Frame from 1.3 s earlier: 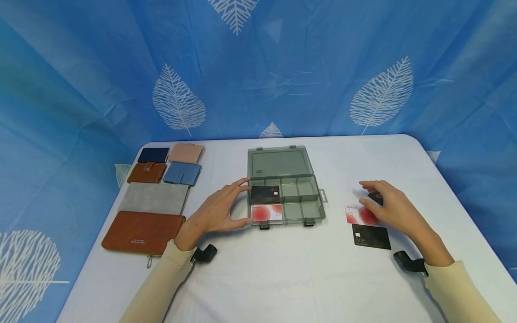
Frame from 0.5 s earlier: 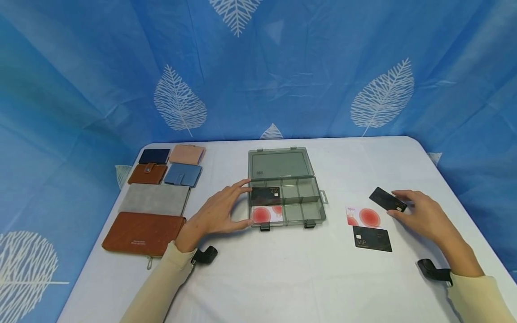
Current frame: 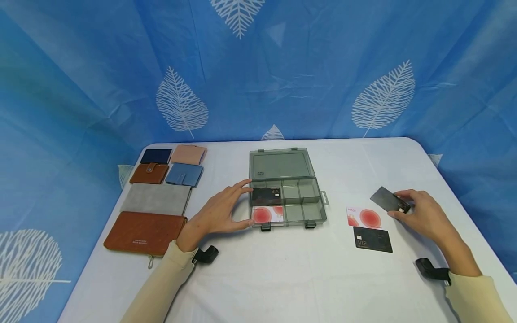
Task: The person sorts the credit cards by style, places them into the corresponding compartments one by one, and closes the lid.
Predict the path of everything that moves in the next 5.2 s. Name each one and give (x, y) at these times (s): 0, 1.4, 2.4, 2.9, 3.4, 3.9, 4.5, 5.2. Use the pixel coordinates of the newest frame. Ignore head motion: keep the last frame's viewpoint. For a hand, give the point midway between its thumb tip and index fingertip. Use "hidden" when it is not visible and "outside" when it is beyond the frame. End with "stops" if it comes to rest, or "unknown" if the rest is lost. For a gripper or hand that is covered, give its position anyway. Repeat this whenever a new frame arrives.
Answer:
black credit card: (389, 201) (327, 181) (284, 191) (276, 193) (269, 193) stops
right hand: (398, 206) (337, 176) (290, 187) (283, 190) (279, 189) (276, 198) (280, 196) (326, 187)

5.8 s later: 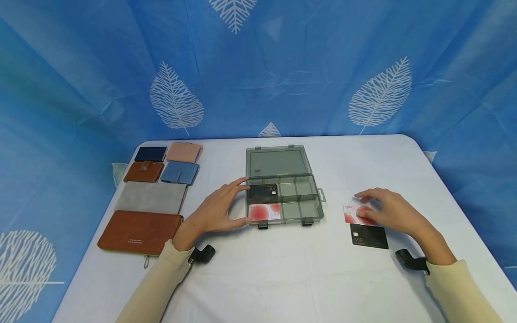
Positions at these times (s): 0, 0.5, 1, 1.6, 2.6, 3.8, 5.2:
red and white credit card: (361, 214) (361, 214) (362, 210) (351, 190) (280, 206) (266, 214) (266, 212)
right hand: (360, 206) (368, 216) (367, 210) (358, 187) (285, 201) (277, 212) (329, 205)

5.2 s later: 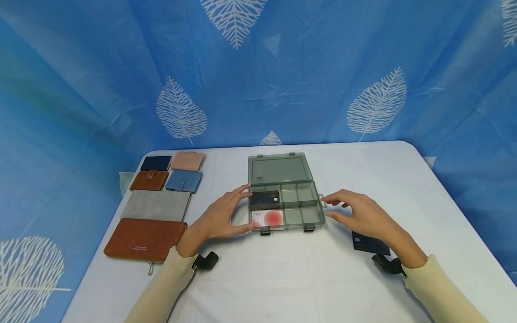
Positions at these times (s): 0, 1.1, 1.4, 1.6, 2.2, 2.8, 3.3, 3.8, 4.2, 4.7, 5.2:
black VIP credit card: (371, 243) (371, 243) (370, 239) (370, 239) (361, 222) (320, 194) (289, 189) (276, 194) (270, 196) (266, 197) (264, 199)
right hand: (329, 209) (369, 239) (369, 242) (370, 244) (364, 218) (323, 189) (290, 184) (277, 191) (272, 194) (267, 196) (268, 199)

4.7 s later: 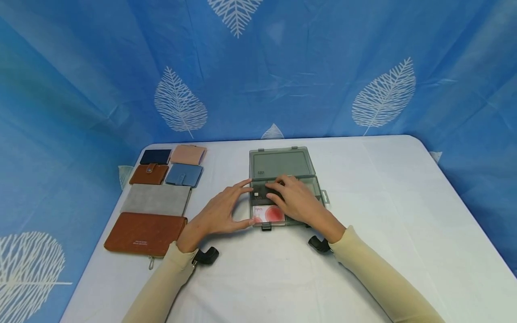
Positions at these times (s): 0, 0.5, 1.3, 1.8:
left hand: (255, 205) (255, 204) (244, 157) (251, 154)
right hand: (268, 192) (269, 196) (297, 162) (313, 157)

